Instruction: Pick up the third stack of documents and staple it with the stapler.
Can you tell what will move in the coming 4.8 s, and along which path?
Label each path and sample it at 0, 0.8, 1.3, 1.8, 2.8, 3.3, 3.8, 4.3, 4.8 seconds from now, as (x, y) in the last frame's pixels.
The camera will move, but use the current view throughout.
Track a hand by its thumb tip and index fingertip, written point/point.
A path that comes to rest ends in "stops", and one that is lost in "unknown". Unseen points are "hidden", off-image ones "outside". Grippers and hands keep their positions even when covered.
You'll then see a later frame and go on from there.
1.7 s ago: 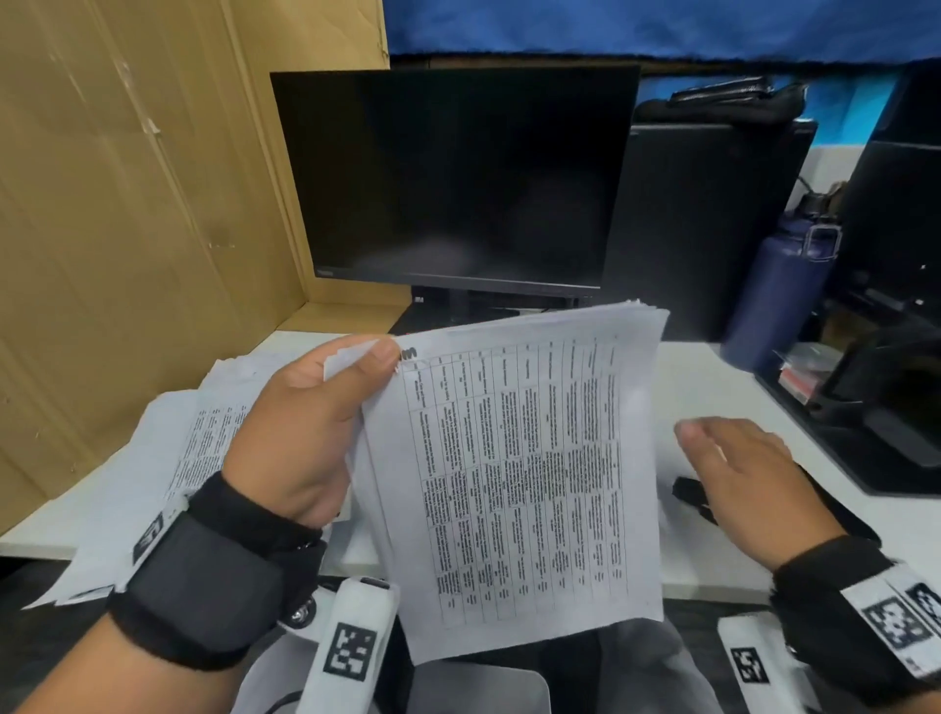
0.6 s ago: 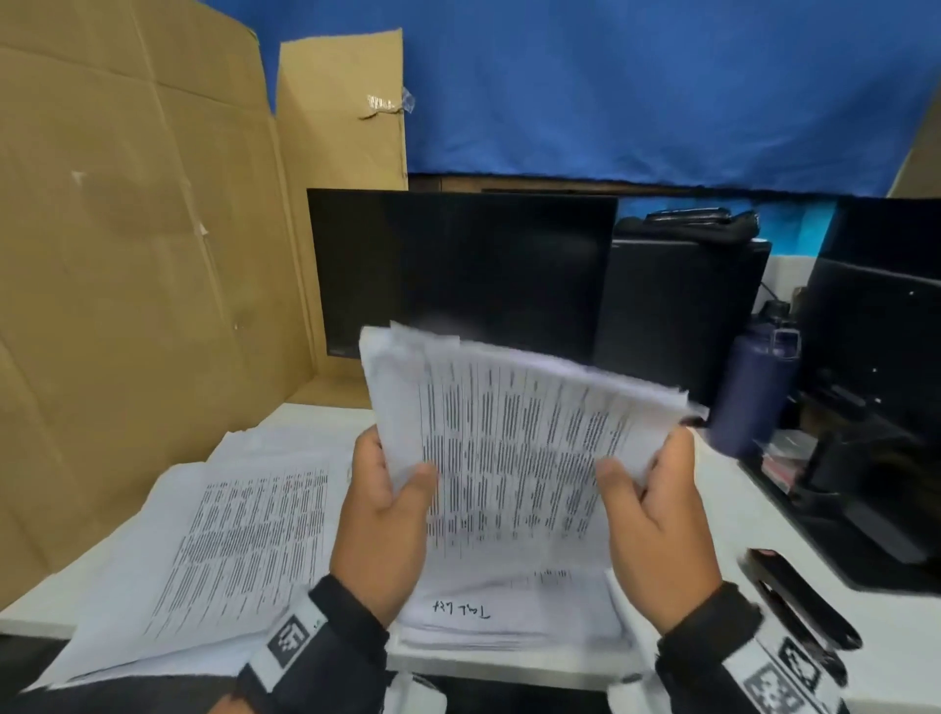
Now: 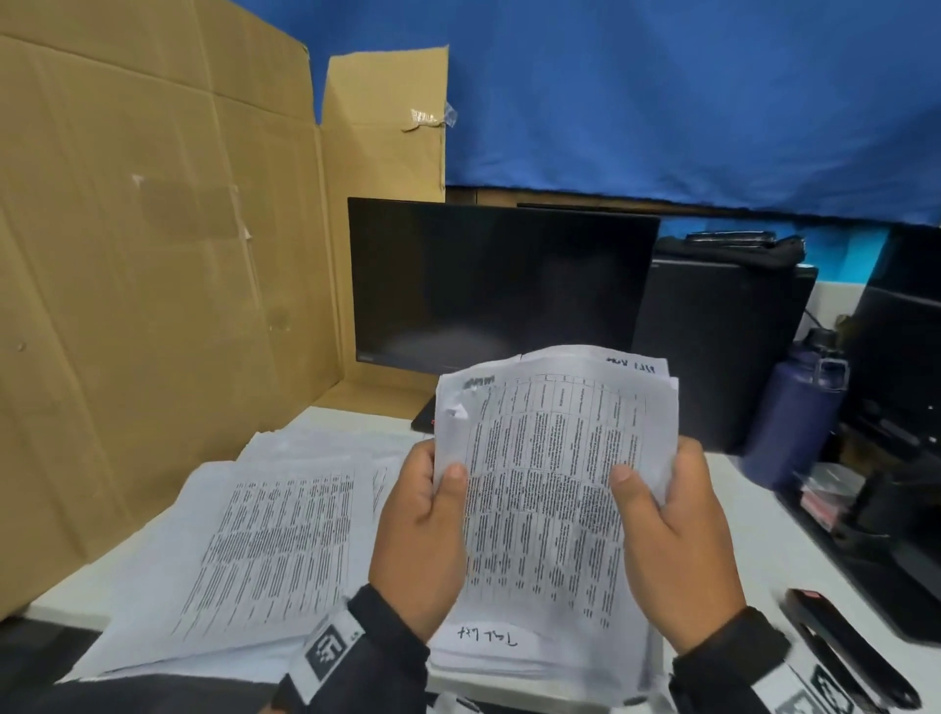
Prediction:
printed document set: (547, 504) (554, 511) (550, 510) (516, 450) (560, 469) (545, 497) (551, 505) (545, 513) (558, 594)
left hand: (455, 453)/(474, 448) (468, 516)/(477, 507) (457, 518)/(466, 518) (417, 432)/(426, 462) (470, 470)/(481, 437) (451, 487)/(462, 468) (448, 490)/(459, 475) (445, 487)/(469, 485) (458, 568)/(481, 560)
right hand: (620, 465)/(628, 451) (662, 462)/(642, 460) (627, 501)/(614, 475) (641, 460)/(694, 385) (630, 479)/(642, 457) (634, 509)/(629, 499) (650, 503)/(637, 515) (645, 503)/(630, 515) (654, 591)/(637, 584)

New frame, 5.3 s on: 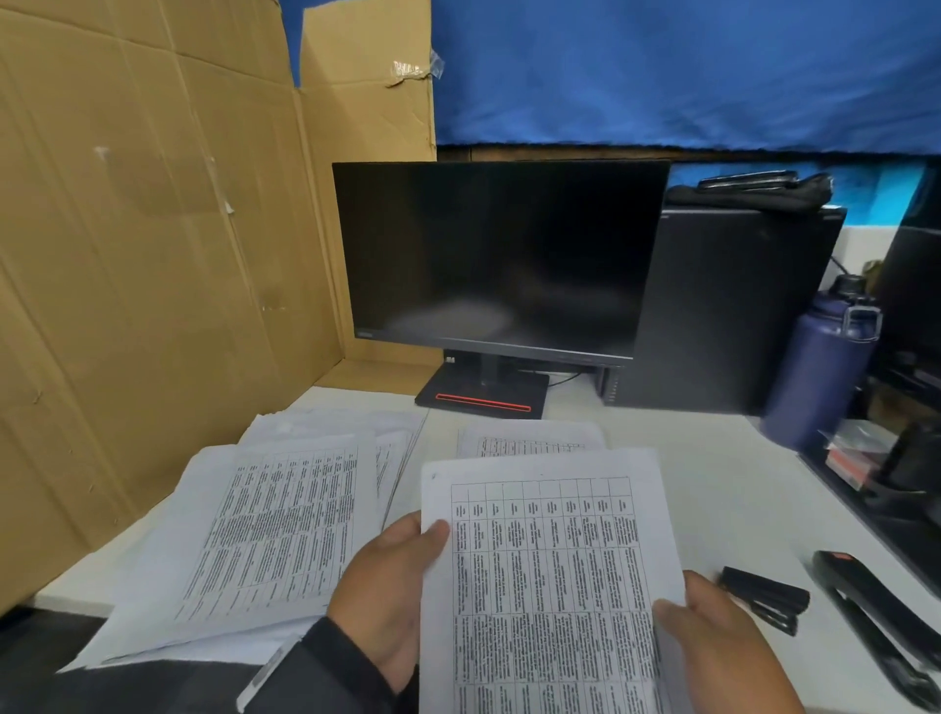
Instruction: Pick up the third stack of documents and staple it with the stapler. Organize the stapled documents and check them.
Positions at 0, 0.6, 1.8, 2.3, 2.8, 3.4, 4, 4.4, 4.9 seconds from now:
printed document set: (551, 618) (525, 619) outside (679, 710) outside outside (645, 492) (628, 490) (588, 505)
large black stapler with orange mark: (878, 621) (878, 621) (865, 597) (775, 521) (722, 554) (715, 542) (878, 628) (877, 629) (868, 616)
left hand: (446, 532)/(465, 526) (447, 516)/(468, 510) (478, 548)/(508, 571) (556, 599)/(582, 594) (591, 633)/(602, 621) (645, 679)/(657, 633) (485, 410)/(480, 417) (488, 410)/(447, 424) (465, 484)/(447, 492)
right hand: (652, 611)/(621, 590) (732, 580)/(701, 550) (826, 592)/(890, 625) (856, 466)/(727, 477) outside/(806, 554) (731, 516)/(675, 512) (834, 578)/(860, 626) (823, 564)/(856, 619) (820, 556)/(854, 629)

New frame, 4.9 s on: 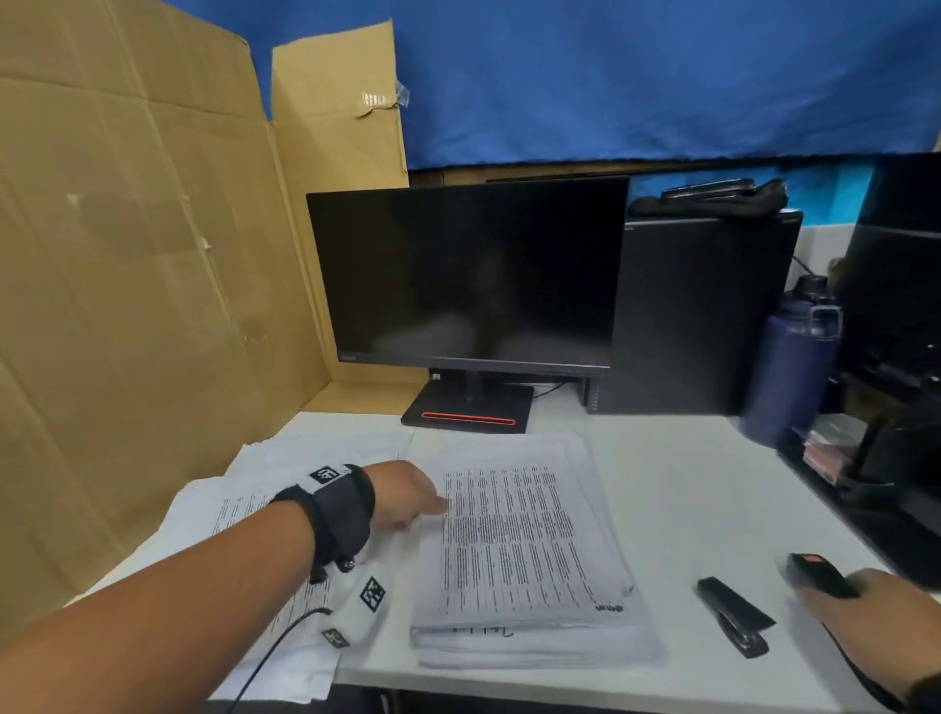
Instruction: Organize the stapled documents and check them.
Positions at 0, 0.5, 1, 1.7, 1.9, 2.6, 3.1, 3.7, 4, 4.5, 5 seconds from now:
printed document set: (515, 533) (493, 495) stops
printed document set: (221, 515) (221, 515) (259, 561) (358, 506) (507, 622) (487, 673) (523, 694) outside stops
large black stapler with orange mark: (845, 611) (847, 623) (832, 581) (832, 636) stops
small black stapler: (735, 614) (735, 614) (735, 614) (735, 614) (735, 614) (735, 614) (702, 527) (566, 631) (567, 634) (566, 636) (574, 635)
left hand: (448, 503)/(431, 512) (303, 483)/(278, 490) (224, 531)/(207, 501) (223, 390)/(255, 390) (382, 504)/(404, 473) (411, 543)/(417, 536) (456, 569)/(463, 556) (525, 592)/(541, 584) (544, 605)/(547, 589) (533, 588)/(549, 587) (531, 598)/(550, 588)
right hand: (795, 554)/(833, 624) (808, 566)/(854, 636) (778, 559)/(826, 575) (601, 589)/(611, 477) (617, 571)/(609, 510) (721, 554)/(723, 559) (679, 531)/(683, 522) (533, 643)/(567, 633) (545, 643)/(582, 639) (544, 644)/(576, 617) (562, 652)/(566, 612)

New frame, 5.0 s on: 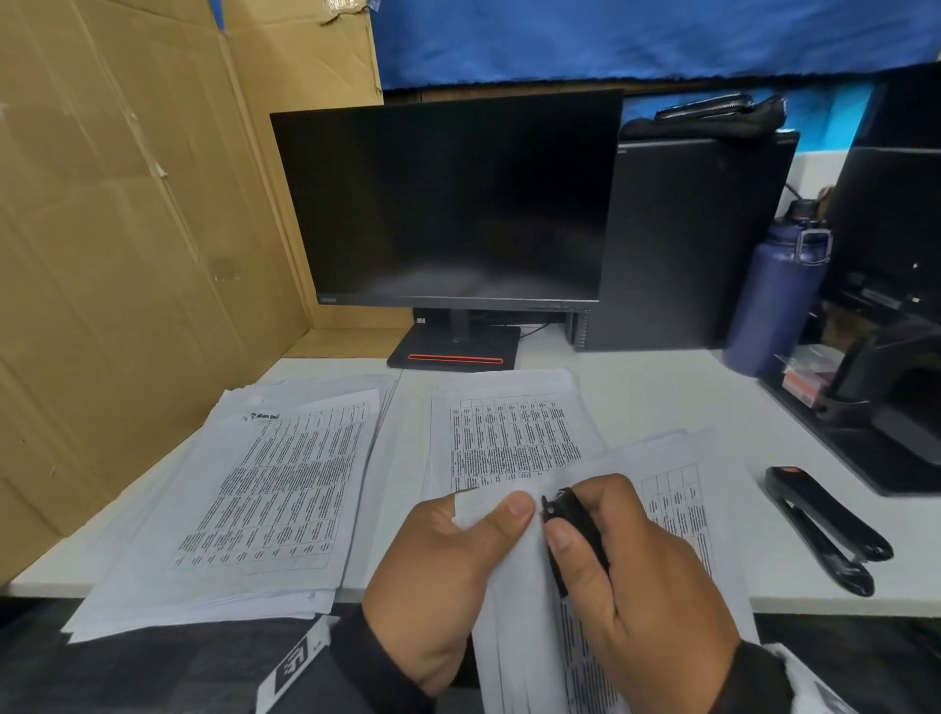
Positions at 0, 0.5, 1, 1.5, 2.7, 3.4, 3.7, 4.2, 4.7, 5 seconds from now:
printed document set: (573, 611) (570, 630) (534, 568) (534, 609) (491, 601) (506, 576) (498, 586) (508, 584) (494, 591) (490, 590)
small black stapler: (575, 530) (570, 545) (732, 499) (736, 518) stops
left hand: (528, 506)/(545, 499) (531, 514)/(544, 517) (435, 461)/(450, 469) (486, 492)/(499, 495) (470, 476)/(485, 482) (473, 465)/(488, 466) (474, 474)/(490, 472) (481, 472)/(499, 472) (473, 464)/(494, 466) (471, 451)/(487, 459)
right hand: (563, 545)/(563, 516) (541, 557)/(569, 522) (717, 491)/(747, 512) (558, 519)/(560, 522) (516, 518)/(511, 511) (478, 469)/(497, 484) (486, 476)/(497, 489) (489, 482)/(507, 493) (486, 472)/(500, 484) (480, 472)/(497, 485)

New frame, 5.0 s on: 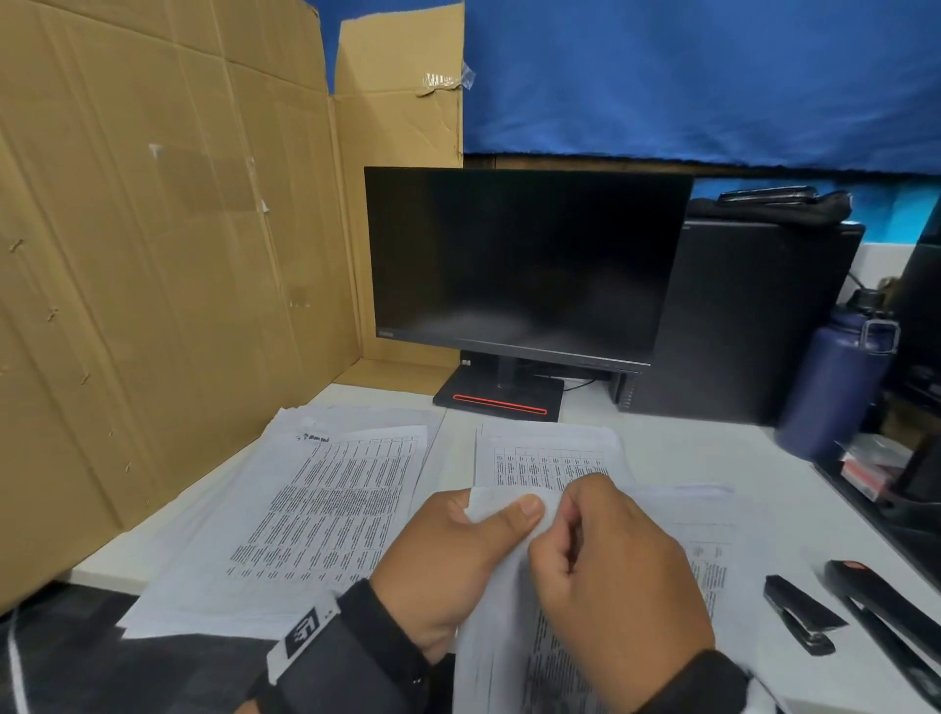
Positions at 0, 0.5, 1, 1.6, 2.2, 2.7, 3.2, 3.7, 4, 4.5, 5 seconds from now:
printed document set: (551, 648) (546, 645) (554, 661) (446, 492) (475, 541) (603, 468) (585, 459) (599, 406) (577, 454) (571, 452) (571, 418)
left hand: (538, 501)/(551, 511) (542, 507)/(554, 514) (552, 531)/(559, 545) (329, 362)/(345, 365) (365, 387)/(391, 383) (459, 302)/(480, 314) (487, 431)/(502, 406) (494, 395)/(516, 370) (482, 444)/(494, 433) (489, 477)/(499, 456) (479, 443)/(493, 453)
right hand: (549, 523)/(565, 539) (547, 509)/(563, 526) (542, 520)/(552, 523) outside outside (678, 447)/(668, 421) (647, 465)/(678, 421) (667, 442)/(684, 425) (674, 463)/(656, 459) (655, 484)/(644, 467) (624, 495)/(668, 438)

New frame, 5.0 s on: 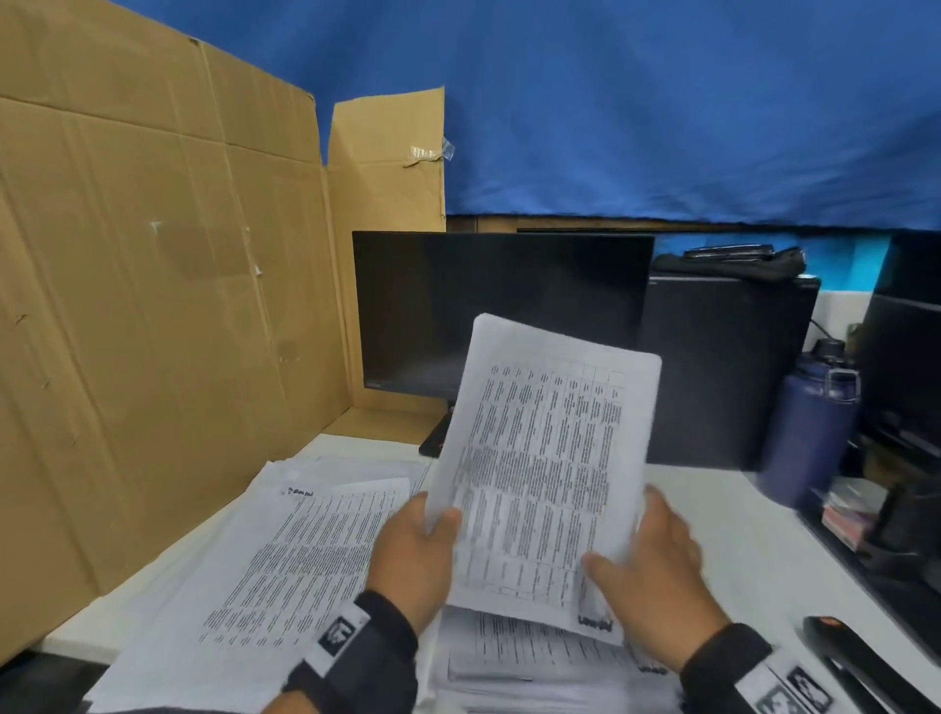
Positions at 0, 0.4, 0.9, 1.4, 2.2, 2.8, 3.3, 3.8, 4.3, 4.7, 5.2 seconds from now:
printed document set: (541, 474) (538, 496) (555, 461) (547, 505) (542, 503) (529, 515) (553, 546) (551, 623) (521, 606) (531, 627) (534, 648)
small black stapler: (774, 669) (774, 669) (774, 669) (774, 669) (774, 669) (774, 669) (774, 669) (774, 669) (774, 669) (774, 669) (728, 651)
left hand: (452, 500)/(465, 510) (516, 425)/(521, 424) (462, 463)/(483, 461) (481, 519)/(459, 493) (481, 536)/(480, 518) (505, 560)/(480, 538) (446, 516)/(472, 507) (454, 565)/(469, 577) (435, 546)/(446, 546) (450, 566)/(465, 568) (456, 568)/(472, 579)
right hand: (592, 552)/(636, 493) (595, 452)/(585, 448) (643, 484)/(635, 466) (625, 533)/(617, 525) (618, 525)/(616, 512) (615, 511)/(614, 500) (637, 530)/(629, 512) (626, 618)/(617, 599) (682, 577)/(690, 581) (721, 630)/(728, 631) (700, 636)/(721, 628)

